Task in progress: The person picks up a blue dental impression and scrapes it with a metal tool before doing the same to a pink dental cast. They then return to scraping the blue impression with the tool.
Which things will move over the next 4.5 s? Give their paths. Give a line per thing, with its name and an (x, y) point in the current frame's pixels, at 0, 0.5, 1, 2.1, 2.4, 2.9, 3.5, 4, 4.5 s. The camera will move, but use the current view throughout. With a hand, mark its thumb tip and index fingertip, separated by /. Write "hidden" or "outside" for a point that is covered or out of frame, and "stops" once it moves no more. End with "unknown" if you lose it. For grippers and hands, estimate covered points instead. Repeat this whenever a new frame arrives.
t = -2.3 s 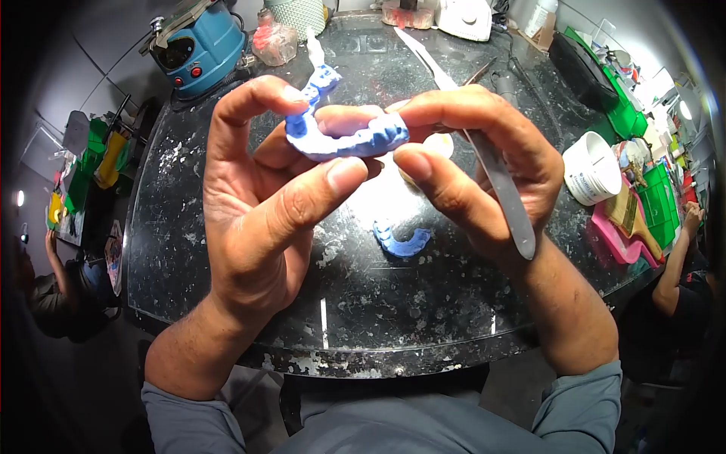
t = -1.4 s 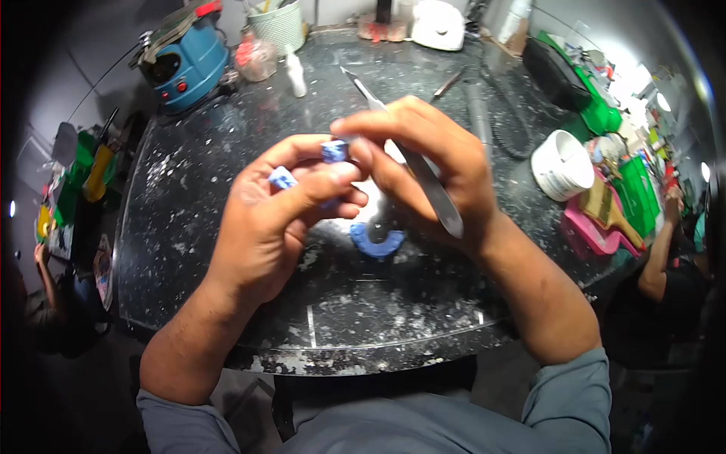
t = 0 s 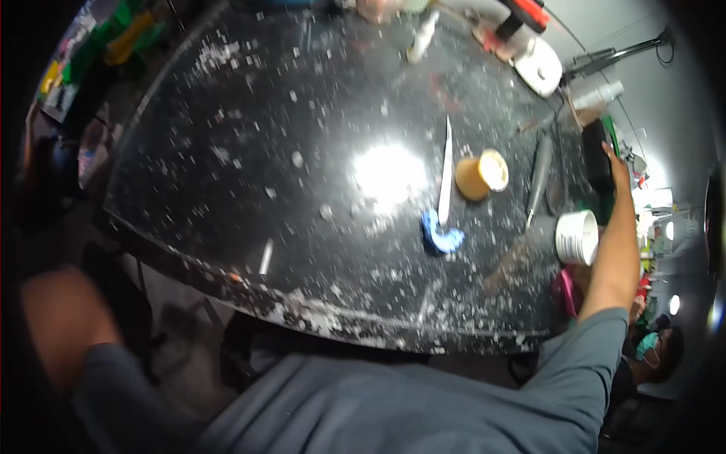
right hand: (601, 145)/(612, 159) (604, 143)/(614, 155) (605, 140)/(607, 143) (621, 137)/(620, 150) (621, 142)/(619, 150) (616, 164)/(622, 166) (615, 166)/(620, 176) (628, 160)/(630, 171) (619, 128)/(614, 127)

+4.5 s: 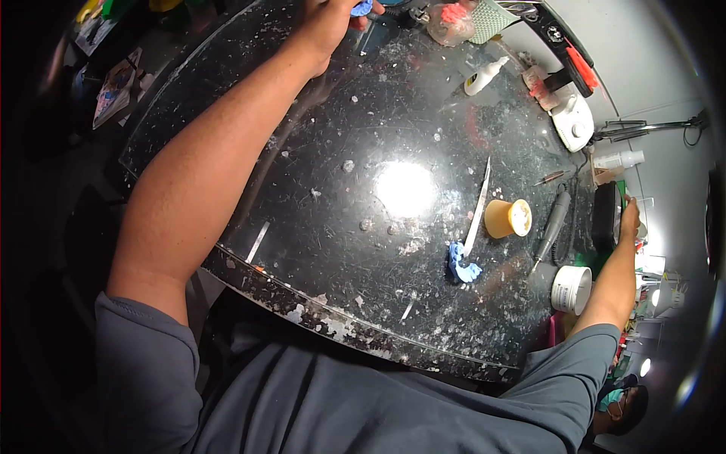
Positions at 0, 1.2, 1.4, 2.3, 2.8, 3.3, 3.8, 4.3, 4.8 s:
right hand: (631, 195)/(626, 192) (676, 185)/(676, 175) unknown

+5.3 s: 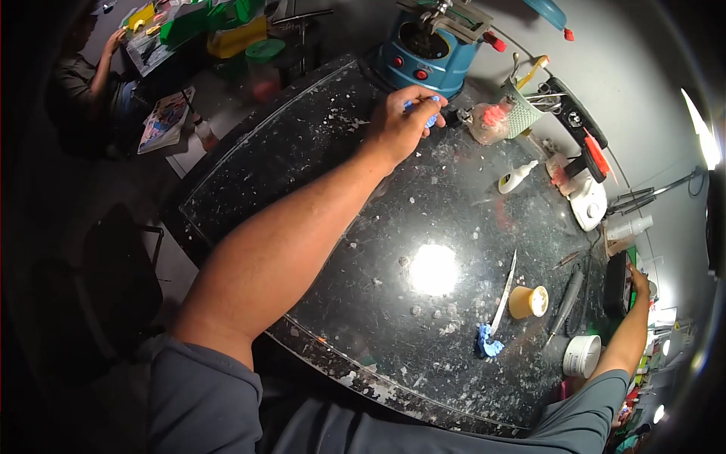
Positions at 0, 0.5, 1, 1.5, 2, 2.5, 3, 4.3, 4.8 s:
blue dental arch model: (429, 116) (427, 117) (427, 118) (427, 117) (427, 116) (520, 174) (491, 221) (516, 254) (524, 300)
metal scalpel: (504, 295) (504, 295) (504, 295) (504, 295) (504, 295) (504, 295) (504, 295) (595, 283) (580, 326)
left hand: (439, 98)/(445, 103) (442, 98)/(447, 105) (442, 98)/(446, 103) (441, 98)/(446, 104) (438, 94)/(446, 98) (532, 157)/(534, 153) (508, 202)/(506, 212) (535, 232)/(523, 247) (540, 281)/(538, 284)
right hand: (627, 263)/(632, 274) (627, 262)/(634, 278) (627, 262)/(636, 278) (627, 262)/(634, 278) (663, 261)/(676, 263) (605, 288)/(599, 291) (560, 316)/(560, 312) (617, 297)/(613, 292) (581, 320)/(587, 299)

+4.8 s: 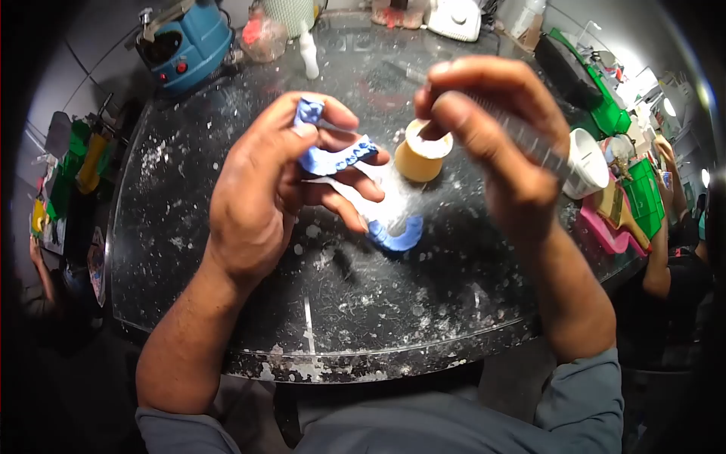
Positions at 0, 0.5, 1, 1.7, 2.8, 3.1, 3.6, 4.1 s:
blue dental arch model: (326, 157) (319, 133) (311, 128) (336, 132) (302, 143) (316, 148) (321, 151) (345, 134)
metal scalpel: (499, 119) (479, 191) (495, 202) (466, 179) (446, 224) (432, 233) (433, 236) (455, 228)
left hand: (301, 115)/(344, 120) (294, 96)/(324, 93) (281, 129)/(319, 99) (363, 156)/(351, 108) (343, 133)/(350, 102) (354, 153)/(363, 100) (369, 172)/(361, 98) (346, 142)/(356, 128)
right hand: (462, 103)/(441, 67) (438, 132)/(437, 104) (426, 134)/(424, 99) (386, 161)/(383, 130) (392, 177)/(400, 137) (385, 195)/(393, 181) (386, 207)/(391, 189) (399, 194)/(410, 166)

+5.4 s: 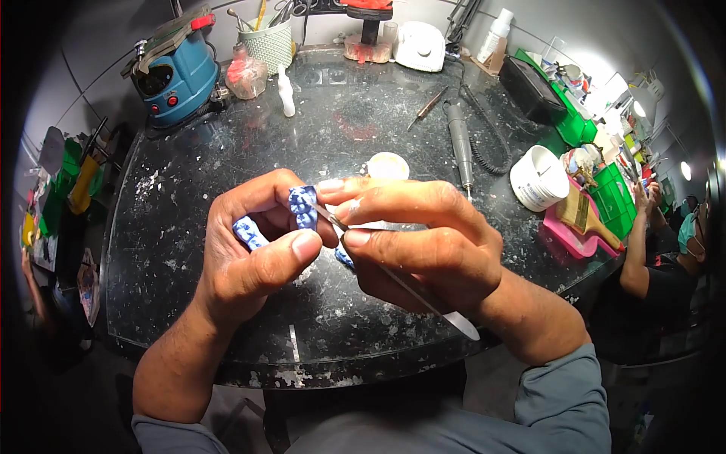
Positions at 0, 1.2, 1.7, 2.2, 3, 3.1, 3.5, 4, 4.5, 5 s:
blue dental arch model: (299, 209) (298, 199) (297, 200) (299, 198) (299, 194) (298, 196) (296, 201) (297, 197) stops
metal scalpel: (391, 272) (392, 267) (399, 265) (395, 264) (394, 262) (395, 262) (396, 268) (394, 266) (400, 261) (402, 253)
left hand: (305, 231)/(308, 218) (316, 206)/(321, 195) (317, 213)/(315, 203) (320, 211)/(319, 197) (318, 203)/(317, 196) (316, 206)/(314, 198) (317, 220)/(310, 207) (320, 210)/(314, 200) (320, 208)/(312, 207) (323, 202)/(319, 187)
right hand: (351, 254)/(348, 236) (351, 234)/(350, 219) (353, 242)/(358, 228) (353, 239)/(354, 225) (352, 229)/(355, 220) (353, 236)/(355, 222) (350, 244)/(359, 232) (350, 235)/(362, 225) (350, 232)/(360, 222) (356, 227)/(367, 218)

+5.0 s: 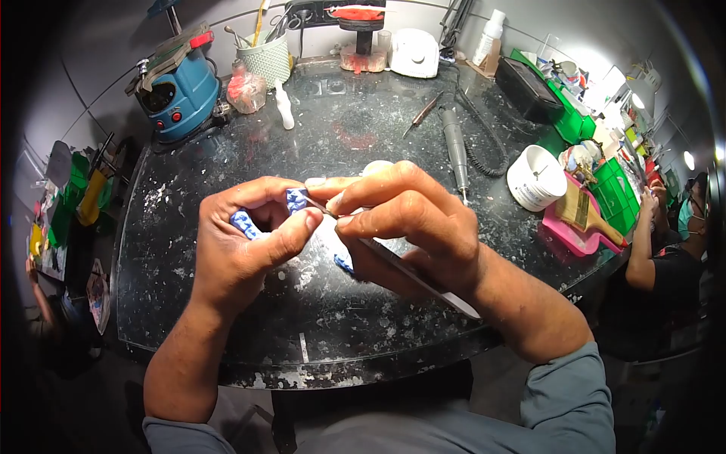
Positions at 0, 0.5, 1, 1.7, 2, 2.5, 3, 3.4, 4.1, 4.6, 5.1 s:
blue dental arch model: (293, 204) (296, 205) (295, 204) (291, 204) (258, 225) (263, 206) (266, 212) (266, 212) (276, 220) (281, 222) (279, 217)
left hand: (314, 210)/(312, 196) (314, 216)/(315, 201) (314, 213)/(311, 202) (305, 210)/(310, 208) (313, 202)/(314, 190) (305, 197)/(323, 179) (306, 198)/(324, 183) (303, 201)/(322, 185) (322, 205)/(326, 182) (330, 210)/(324, 188) (295, 208)/(312, 183)
right hand: (346, 232)/(352, 223) (347, 234)/(344, 224) (344, 230)/(350, 224) (344, 230)/(358, 226) (351, 229)/(362, 217) (356, 222)/(362, 212) (350, 216)/(359, 209) (352, 225)/(359, 218) stops

